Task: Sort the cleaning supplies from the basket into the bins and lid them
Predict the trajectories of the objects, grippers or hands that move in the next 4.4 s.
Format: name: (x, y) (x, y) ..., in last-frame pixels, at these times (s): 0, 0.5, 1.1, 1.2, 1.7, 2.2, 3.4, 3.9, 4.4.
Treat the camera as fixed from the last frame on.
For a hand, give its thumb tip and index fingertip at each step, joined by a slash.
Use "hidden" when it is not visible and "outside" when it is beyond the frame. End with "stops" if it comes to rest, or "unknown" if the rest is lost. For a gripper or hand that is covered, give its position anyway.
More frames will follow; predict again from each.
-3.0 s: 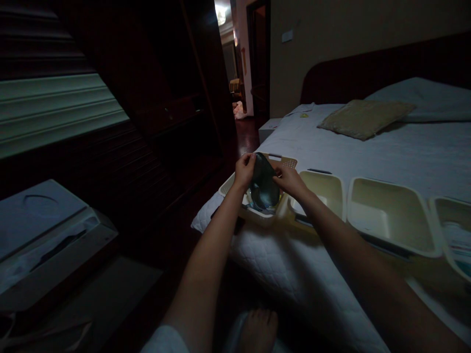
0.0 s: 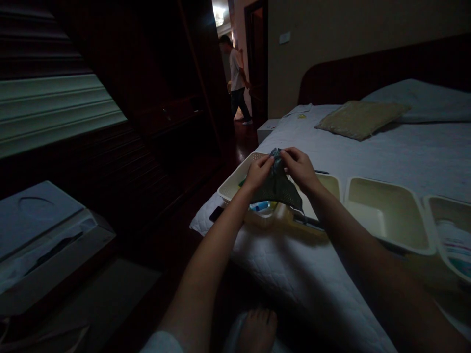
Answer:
green patterned cleaning cloth: (275, 184) (275, 183) (274, 183) (273, 181) (269, 176) (272, 175) (267, 176) (282, 177) (273, 175)
left hand: (275, 156)/(277, 159) (275, 157)/(277, 160) (269, 157)/(273, 161) (262, 155)/(264, 160) (255, 151)/(257, 151) (253, 149)/(254, 151) (244, 143)/(245, 152) (268, 161)/(267, 166) (263, 160)/(252, 156)
right hand: (281, 151)/(280, 156) (277, 160)/(279, 146) (274, 164)/(273, 149) (276, 163)/(276, 147) (279, 155)/(286, 156) (291, 140)/(295, 145) (273, 178)/(271, 177) (286, 158)/(288, 159) (290, 159)/(302, 153)

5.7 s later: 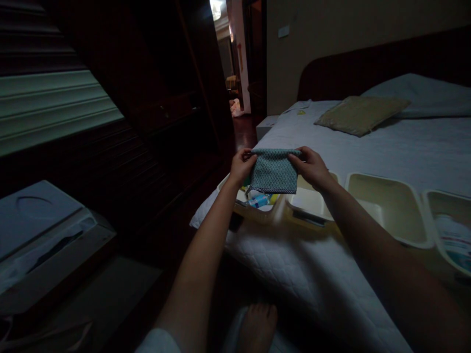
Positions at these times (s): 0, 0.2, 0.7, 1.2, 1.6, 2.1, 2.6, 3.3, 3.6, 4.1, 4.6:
green patterned cleaning cloth: (274, 171) (278, 171) (282, 168) (273, 164) (275, 163) (277, 165) (277, 168) (275, 169) (276, 169) (273, 180) (267, 164)
left hand: (258, 156)/(254, 153) (265, 158)/(260, 155) (271, 173)/(269, 168) (265, 165)/(262, 161) (267, 164)/(264, 160) (259, 167)/(258, 160) (255, 168)/(256, 163) (262, 172)/(258, 160) (262, 173)/(260, 162) (277, 185)/(278, 175) (273, 165)/(268, 160)
right hand: (286, 156)/(292, 157) (288, 155)/(292, 156) (291, 149)/(293, 152) (279, 165)/(279, 162) (282, 166)/(281, 161) (290, 167)/(288, 160) (290, 168)/(292, 163) (282, 170)/(285, 158) (285, 165)/(286, 160) (276, 174)/(276, 167) (271, 174)/(271, 160)

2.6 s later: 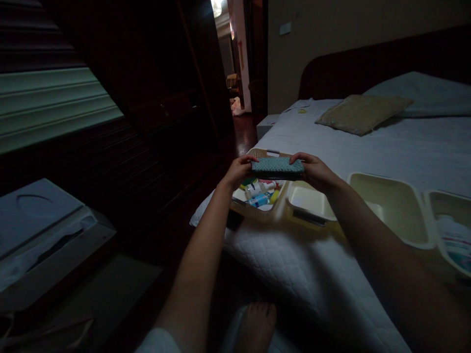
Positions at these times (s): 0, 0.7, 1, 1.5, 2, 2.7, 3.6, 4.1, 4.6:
green patterned cleaning cloth: (277, 168) (275, 169) (276, 168) (274, 180) (268, 164) (275, 171) (303, 171) (330, 178) (319, 179)
left hand: (256, 167)/(256, 162) (262, 172)/(258, 159) (262, 172)/(260, 162) (278, 185)/(279, 175) (274, 164)/(268, 159) (262, 167)/(258, 163) (284, 173)/(275, 168) (309, 179)/(303, 174) (300, 178)/(301, 174)
right hand: (291, 167)/(293, 163) (283, 169)/(285, 157) (286, 165)/(287, 159) (277, 173)/(277, 166) (272, 174)/(272, 159) (283, 173)/(286, 166) (316, 168)/(320, 162) (343, 178)/(348, 174) (333, 181)/(331, 177)

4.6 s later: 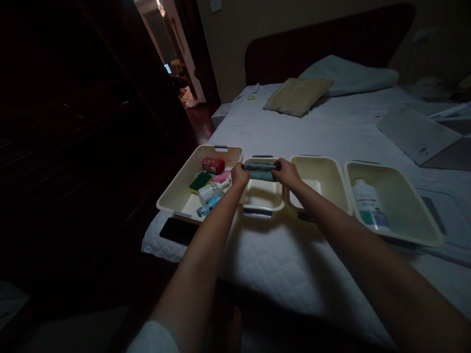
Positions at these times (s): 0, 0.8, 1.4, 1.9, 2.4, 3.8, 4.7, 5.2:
green patterned cleaning cloth: (261, 172) (260, 178) (260, 183) (261, 182) (262, 179) (265, 182) stops
clear pump bottle: (208, 192) (208, 192) (208, 192) (208, 192) (208, 192) (208, 192) (215, 189) (218, 187)
left hand: (246, 173)/(248, 168) (252, 173)/(253, 171) (254, 183)/(256, 185) (257, 186)/(257, 187) (262, 183)/(260, 181) (204, 197)/(206, 192) (214, 189)/(216, 183) (221, 193)/(214, 185)
right hand: (275, 170)/(273, 166) (267, 173)/(266, 175) (264, 183)/(262, 186) (265, 184)/(263, 185) (262, 184)/(262, 186) (221, 185)/(221, 180) (217, 177)/(218, 175) (220, 179)/(221, 177)

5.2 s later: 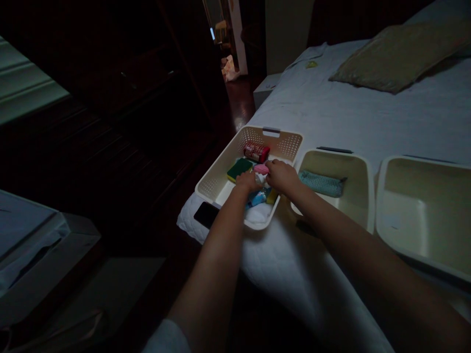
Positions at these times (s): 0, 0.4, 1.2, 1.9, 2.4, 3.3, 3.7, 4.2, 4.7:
clear pump bottle: (260, 179) (259, 180) (247, 175) (282, 203) (307, 222) (327, 223) (340, 194) (343, 203) (334, 184)
left hand: (262, 187)/(254, 176) (261, 186)/(253, 175) (251, 167)/(246, 167) (285, 191)/(286, 182) (318, 215)/(314, 195) (342, 205)/(334, 198) (377, 214)/(319, 160) (375, 219)/(327, 189) (332, 178)/(321, 177)
right hand: (268, 172)/(267, 169) (269, 173)/(267, 171) (266, 184)/(261, 173) (302, 143)/(307, 124) (308, 162)/(313, 152) (339, 156)/(346, 148) (361, 133)/(385, 128) (350, 148)/(383, 123) (363, 155)/(348, 157)

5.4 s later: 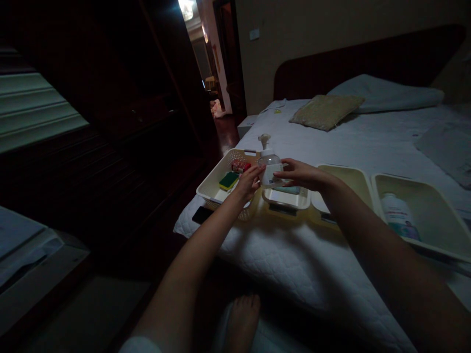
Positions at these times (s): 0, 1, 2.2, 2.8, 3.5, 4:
left hand: (266, 165)/(267, 166) (265, 169)/(263, 166) (256, 165)/(257, 166) (257, 165)/(260, 166) (259, 160)/(264, 163) (255, 159)/(264, 166)
right hand: (272, 174)/(272, 166) (270, 180)/(277, 162) (281, 156)/(279, 163) (275, 168)/(271, 173) (268, 174)/(279, 161) (273, 186)/(267, 173)

